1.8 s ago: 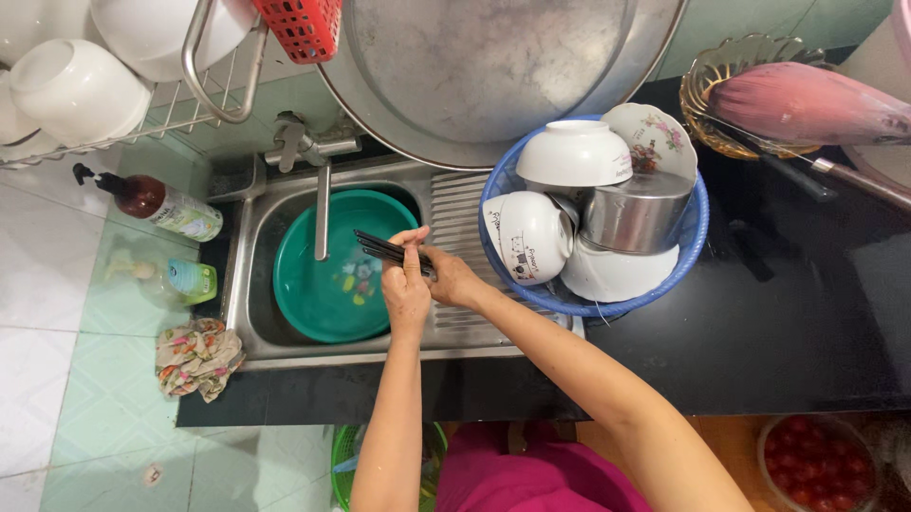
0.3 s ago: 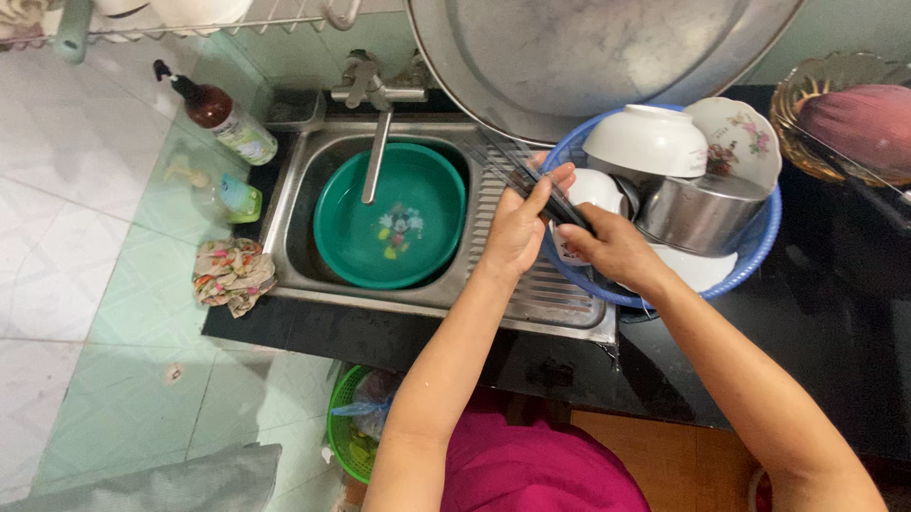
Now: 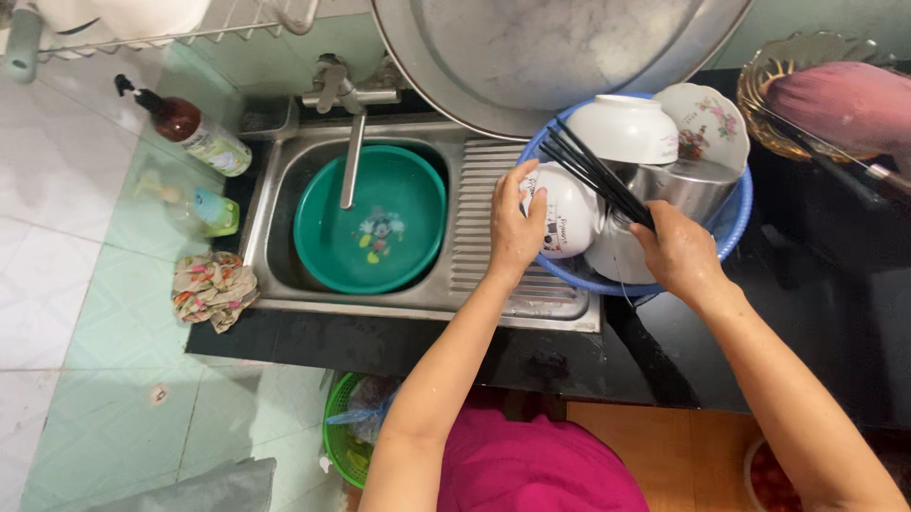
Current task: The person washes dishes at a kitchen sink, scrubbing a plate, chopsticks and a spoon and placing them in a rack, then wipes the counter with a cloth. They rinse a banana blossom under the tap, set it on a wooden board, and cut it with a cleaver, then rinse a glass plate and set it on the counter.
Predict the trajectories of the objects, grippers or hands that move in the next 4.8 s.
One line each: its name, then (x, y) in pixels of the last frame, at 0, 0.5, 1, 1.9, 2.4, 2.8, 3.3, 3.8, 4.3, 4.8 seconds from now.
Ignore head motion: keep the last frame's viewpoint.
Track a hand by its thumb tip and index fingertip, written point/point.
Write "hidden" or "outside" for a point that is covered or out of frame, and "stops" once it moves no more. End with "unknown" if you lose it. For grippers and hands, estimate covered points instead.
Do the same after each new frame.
bunch of black chopsticks: (601, 176) (602, 180) (596, 176) hidden hidden hidden (505, 251) stops
blue plastic dish basket: (635, 196) (635, 196) (635, 196) (635, 196) (635, 196) (635, 196) (635, 196) (635, 196) (635, 196) (609, 193)
floral cloth: (214, 290) (214, 290) (214, 290) (214, 290) (211, 283) (285, 309) (479, 347) (716, 355) (750, 321) (782, 192)
left hand: (543, 192)/(532, 161) (568, 218)/(563, 180) (531, 225)/(522, 195) (299, 282)/(236, 261) (231, 290)/(195, 265) (294, 330)/(263, 309) (499, 391)/(500, 349) (727, 404)/(774, 368) (626, 316)/(599, 297) (602, 268)/(603, 268)
right hand: (631, 228)/(643, 208) (624, 243)/(622, 200) (608, 231)/(608, 191) (405, 321)/(383, 280) (334, 340)/(325, 307) (374, 318)/(379, 297) (505, 327)/(511, 307) (741, 402)/(792, 381) (705, 350)/(789, 315) (736, 219)/(797, 168)

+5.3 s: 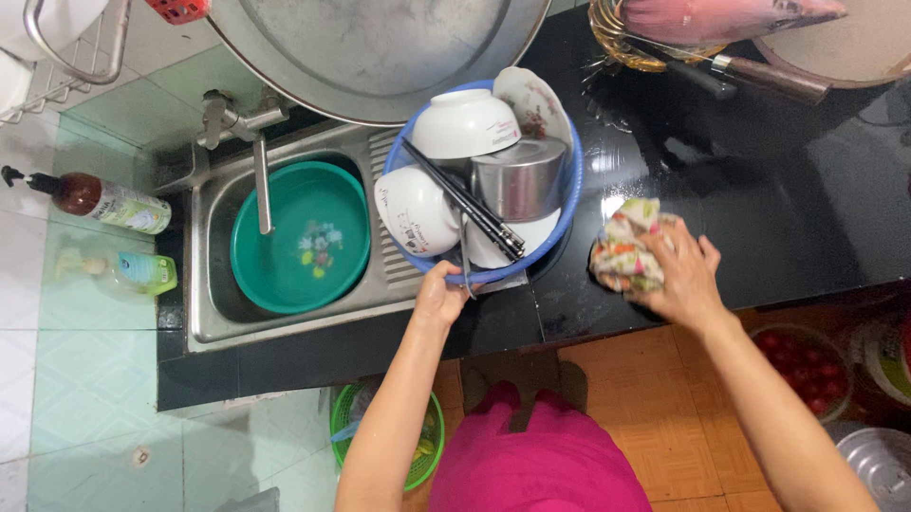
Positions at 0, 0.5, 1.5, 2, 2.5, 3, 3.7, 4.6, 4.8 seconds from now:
blue plastic dish basket: (483, 182) (428, 215) (421, 215) stops
floral cloth: (631, 249) (625, 270) (519, 115) (570, 303) (636, 106) (571, 283) (654, 163) (559, 12) (549, 47)
left hand: (459, 263)/(470, 258) (407, 298)/(419, 293) (405, 313)/(405, 294) (398, 300)/(399, 293) (421, 328)/(425, 315) (550, 297)/(543, 279) (589, 284)/(569, 238) (577, 276)/(554, 232) (578, 277)/(554, 232)
right hand: (626, 301)/(638, 240) (605, 316)/(637, 250) (529, 162)/(512, 109) (604, 337)/(560, 297) (611, 144)/(640, 85) (575, 328)/(565, 275) (631, 218)/(658, 153) (535, 65)/outside (544, 100)/(561, 35)

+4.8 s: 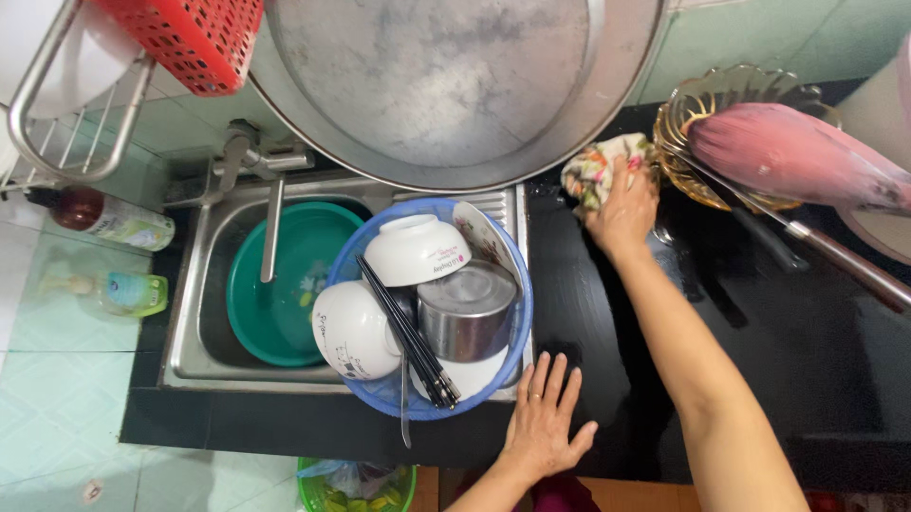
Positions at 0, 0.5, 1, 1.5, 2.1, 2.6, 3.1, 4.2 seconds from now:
blue plastic dish basket: (430, 309) (430, 309) (430, 309) (430, 309) (430, 309) (436, 297) (441, 296) (447, 282)
floral cloth: (606, 171) (546, 235) (576, 289) outside (649, 436) (462, 466) (369, 473) (269, 435)
left hand: (592, 429)/(574, 371) (593, 437)/(574, 380) (594, 438)/(577, 384) (608, 444)/(598, 397) (557, 456)/(552, 434) (337, 401)/(333, 379) (374, 384)/(361, 337) (254, 475)/(229, 443)
right hand: (588, 209)/(620, 152) (540, 276)/(541, 220) (598, 318)/(574, 270) outside (641, 472)/(662, 426) (481, 509)/(455, 461) (386, 498)/(356, 452) (292, 463)/(260, 422)

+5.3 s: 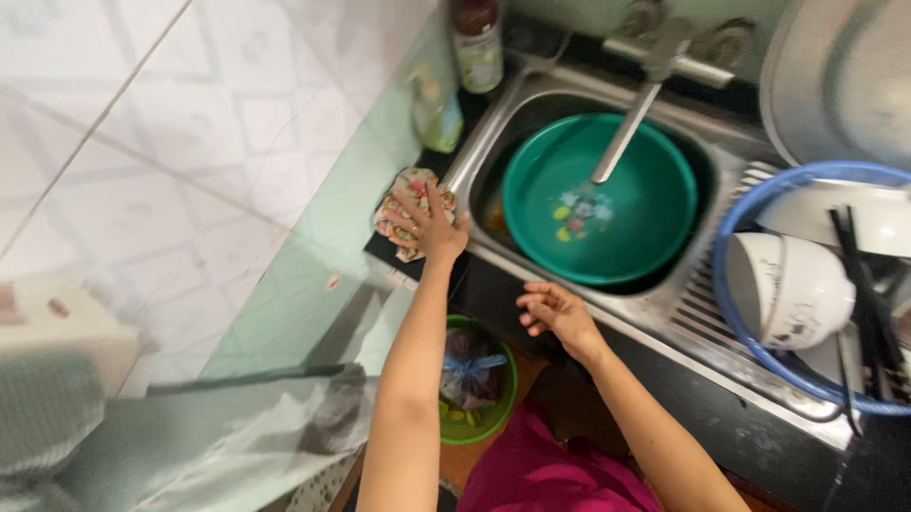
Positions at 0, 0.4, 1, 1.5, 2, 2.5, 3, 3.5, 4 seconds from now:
floral cloth: (411, 213) (430, 207) stops
left hand: (467, 218)/(428, 183) (561, 255)/(553, 234) (609, 242)/(597, 242) (654, 233)/(651, 235) (650, 297)/(652, 252) outside outside outside outside
right hand: (534, 306)/(528, 290) (611, 250)/(612, 239) (632, 274)/(645, 251) (684, 261)/(694, 264) (781, 410)/(848, 362) outside outside outside outside

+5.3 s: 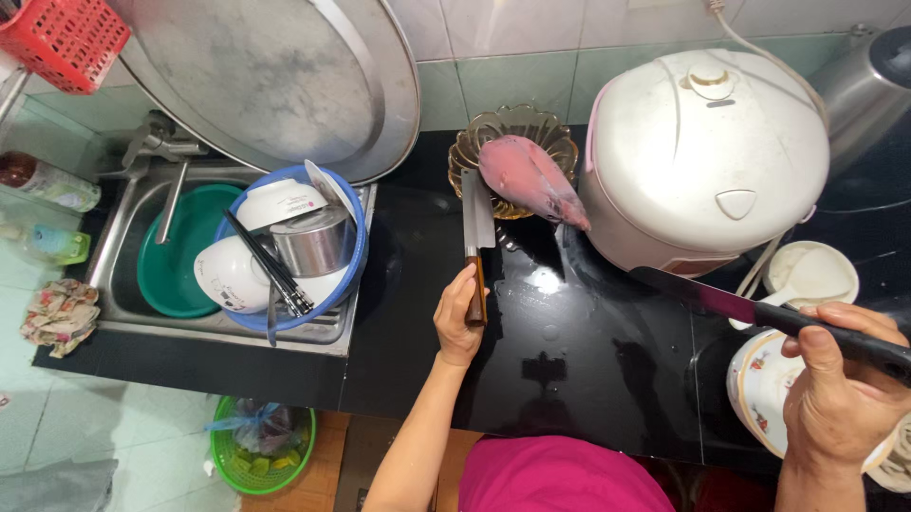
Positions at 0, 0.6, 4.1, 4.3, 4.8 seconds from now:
black-handled knife: (776, 316) (779, 315) hidden outside outside
wooden-handled cleaver: (475, 245) (468, 235) (579, 165) (579, 172) (593, 178)
left hand: (484, 290)/(475, 278) (477, 278)/(465, 265) (581, 174)/(595, 148) (583, 182)/(605, 146) (605, 173)/(619, 143)
right hand: (802, 333)/(831, 332) (849, 339)/(850, 330) unknown

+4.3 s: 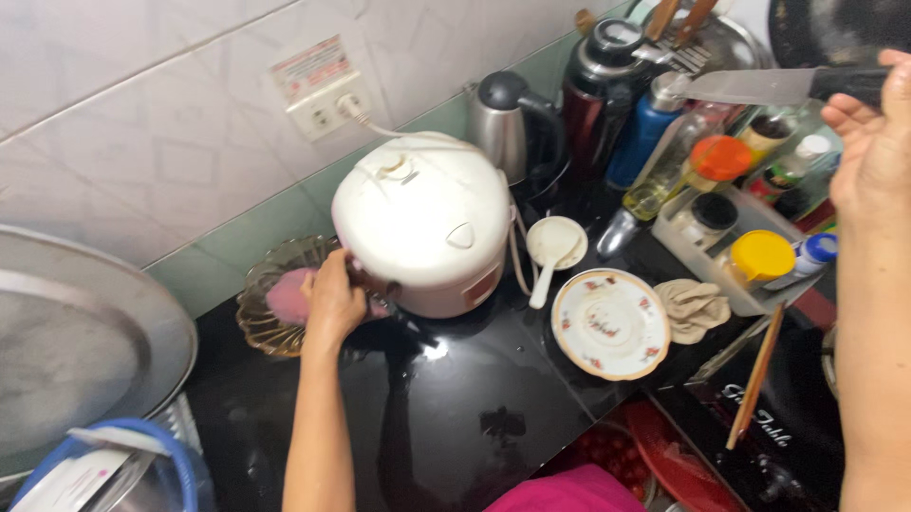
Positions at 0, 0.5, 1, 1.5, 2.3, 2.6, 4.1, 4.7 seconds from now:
black-handled knife: (804, 84) (848, 28) (776, 53) (745, 63) (707, 77) (707, 77) hidden hidden
round wooden cutting board: hidden hidden hidden hidden hidden hidden (576, 124) (389, 471)
left hand: (352, 285)/(348, 250) (358, 272)/(352, 245) (622, 214)/(628, 173) (683, 189)/(692, 150) (640, 175)/(645, 139) (635, 186)/(639, 153) (552, 254)/(525, 228) outside/(341, 498)
right hand: (896, 93)/(870, 82) outside/(898, 14) (804, 16)/(799, 33) outside outside outside unknown

